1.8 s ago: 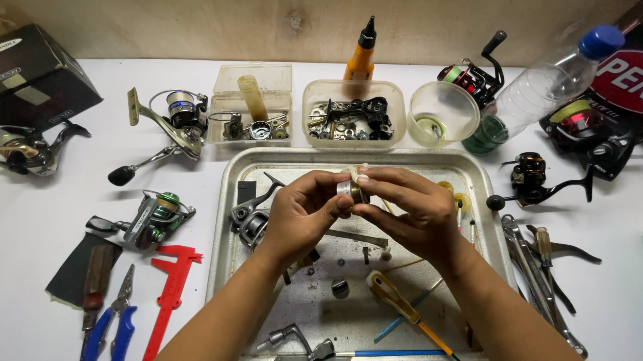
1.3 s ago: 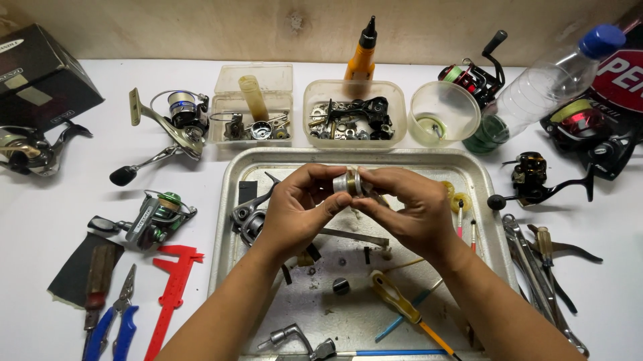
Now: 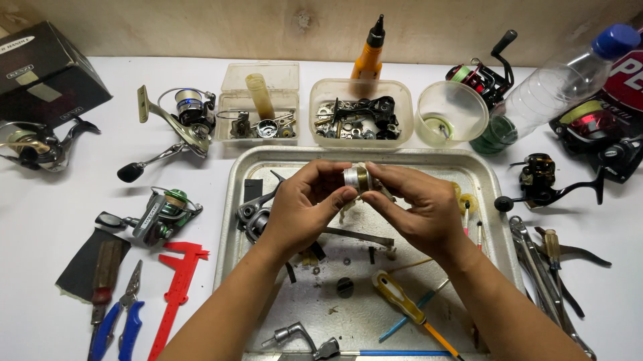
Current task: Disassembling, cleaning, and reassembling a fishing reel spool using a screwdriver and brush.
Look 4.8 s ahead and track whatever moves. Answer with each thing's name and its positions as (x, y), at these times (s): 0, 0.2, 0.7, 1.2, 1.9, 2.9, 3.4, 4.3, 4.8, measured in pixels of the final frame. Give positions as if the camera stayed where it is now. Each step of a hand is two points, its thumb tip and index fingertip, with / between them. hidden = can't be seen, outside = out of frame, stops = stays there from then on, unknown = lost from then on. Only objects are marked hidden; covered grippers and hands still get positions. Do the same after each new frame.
stained white rag: (376, 188) (374, 187) (359, 205) (375, 186) (364, 171) (356, 159) (353, 162) (353, 161) (358, 167)
left hand: (357, 192)/(352, 168) (349, 182)/(352, 169) (358, 188)/(354, 165) (351, 186)/(353, 167) (355, 187)/(353, 163) (360, 194)/(351, 165) (352, 189)/(347, 169) (359, 199)/(347, 172) (361, 193)/(356, 167)
right hand: (370, 192)/(369, 166) (368, 194)/(365, 168) (370, 188)/(368, 164) (369, 190)/(368, 165) (364, 192)/(366, 164) (362, 188)/(357, 171) (361, 192)/(355, 172) (366, 187)/(360, 166) (369, 184)/(363, 164)

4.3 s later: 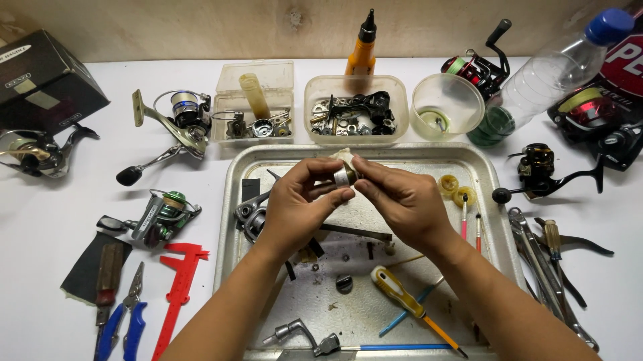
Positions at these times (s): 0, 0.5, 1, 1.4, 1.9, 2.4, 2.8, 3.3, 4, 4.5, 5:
silver reel spool: (345, 176) (349, 178) (345, 180) (354, 178) (352, 178) (361, 185) (362, 194) (363, 194) (336, 172) (345, 172) (337, 172)
stained white rag: (346, 158) (351, 163) (345, 161) (357, 217) (356, 214) (358, 213) (371, 210) (376, 225) (374, 195) (370, 204) (374, 206)
left hand: (353, 196)/(341, 169) (354, 190)/(348, 164) (354, 192)/(344, 166) (356, 194)/(346, 161) (354, 196)/(350, 161) (355, 199)/(358, 168) (365, 206)/(364, 167) (363, 206)/(364, 165) (312, 161)/(343, 170) (336, 172)/(345, 174) (318, 162)/(337, 162)
right hand: (359, 183)/(353, 163) (363, 181)/(357, 161) (361, 182)/(357, 163) (371, 170)/(361, 161) (371, 170)/(365, 168) (368, 175)/(363, 169) (372, 183)/(369, 180) (374, 187)/(375, 190) (381, 179)/(378, 169) (363, 185)/(362, 170) (368, 187)/(364, 175)

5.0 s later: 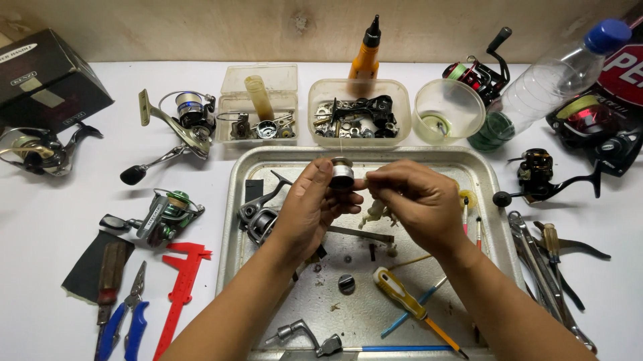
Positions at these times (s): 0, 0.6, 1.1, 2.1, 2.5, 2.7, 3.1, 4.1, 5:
silver reel spool: (342, 173) (359, 180) (350, 180) (353, 182) (350, 174) (349, 176) (350, 183) (349, 182) (353, 175)
left hand: (324, 163)/(342, 164) (351, 178)/(356, 172) (337, 172)/(361, 164) (342, 173)/(354, 156) (339, 174)/(353, 156) (335, 167)/(353, 165) (336, 164)/(356, 178) (335, 164)/(355, 180) (346, 174)/(352, 159)
right hand: (373, 189)/(370, 177) (376, 176)/(374, 174) (386, 172)/(382, 157) (379, 173)/(374, 161) (377, 174)/(372, 160) (373, 177)/(368, 162) (369, 181)/(365, 165) (373, 179)/(374, 157) (368, 179)/(362, 169)

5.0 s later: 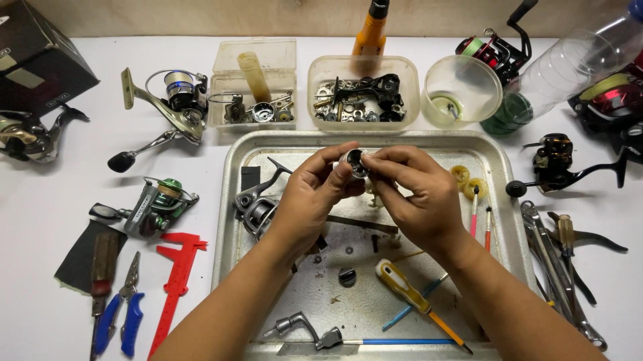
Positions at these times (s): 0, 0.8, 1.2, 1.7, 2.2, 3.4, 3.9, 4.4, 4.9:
silver reel spool: (356, 164) (357, 167) (361, 176) (364, 177) (369, 190) (366, 192) (374, 189) (373, 190) (375, 183)
stained white rag: (377, 199) (380, 203) (380, 210) (387, 196) (384, 179) (379, 212) (380, 219) (388, 214) (381, 203)
left hand: (348, 164)/(354, 146) (362, 185)/(354, 142) (363, 185)/(364, 150) (376, 204)/(363, 157) (380, 206)/(376, 161) (371, 196)/(363, 194) (376, 204)/(371, 174) (375, 203)/(375, 165) (371, 199)/(371, 170)
right hand: (372, 169)/(366, 159) (376, 170)/(375, 161) (376, 170)/(381, 163) (388, 167)/(386, 157) (383, 184)/(376, 184) (380, 184)/(371, 190) (385, 177)/(379, 174) (388, 177)/(379, 179) (390, 170)/(383, 170)

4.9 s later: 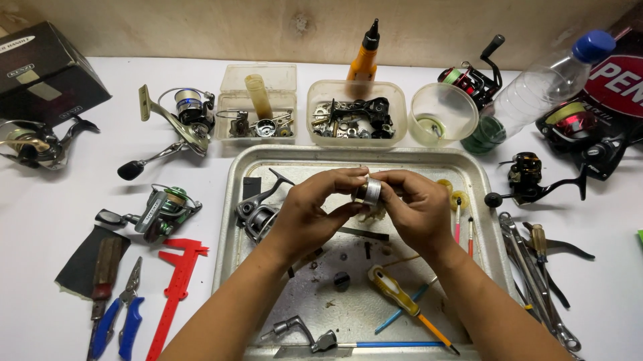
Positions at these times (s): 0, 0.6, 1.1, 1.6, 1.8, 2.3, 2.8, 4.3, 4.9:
silver reel spool: (368, 191) (361, 188) (359, 185) (334, 160) (324, 157) (350, 186) (346, 173) (346, 181) (355, 191)
stained white rag: (373, 212) (374, 213) (368, 218) (391, 217) (398, 238) (347, 285) stops
left hand: (365, 204)/(365, 178) (357, 194)/(362, 175) (361, 199)/(358, 166) (332, 172)/(324, 149) (317, 167)/(313, 136) (355, 212)/(356, 158) (306, 164)/(281, 126) (335, 180)/(354, 162) (344, 190)/(363, 173)
right hand: (380, 180)/(375, 179) (378, 181)/(371, 176) (378, 180)/(369, 174) (397, 174)/(391, 159) (411, 222)/(397, 208) (352, 207)/(357, 152) (341, 185)/(343, 158) (435, 294)/(430, 282) (440, 290)/(432, 279)

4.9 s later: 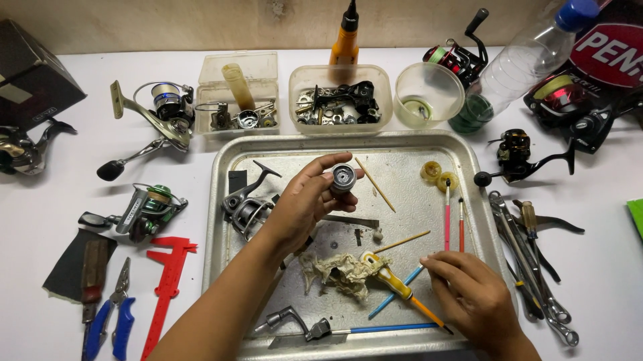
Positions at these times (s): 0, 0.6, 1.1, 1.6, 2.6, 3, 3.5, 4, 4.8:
silver reel spool: (343, 178) (339, 176) (336, 172) (336, 171) (338, 175) (334, 167) (338, 170) (337, 169) (333, 172)
screwdriver with clear yellowish handle: (532, 234) (532, 234) (532, 234) (532, 234) (569, 82) (441, 122) (418, 160) (420, 156) (411, 162)
left hand: (331, 177)/(350, 159) (329, 175)/(348, 160) (327, 171)/(345, 158) (326, 171)/(343, 155) (328, 180)/(342, 161) (328, 169)/(339, 153) stops
right hand: (433, 272)/(424, 262) (521, 263)/(524, 231) (506, 270)/(501, 253) (549, 259)/(552, 255) (497, 106)/(509, 95) (378, 144)/(396, 132) (357, 164)/(371, 157) (362, 163)/(373, 158) (352, 167)/(364, 164)

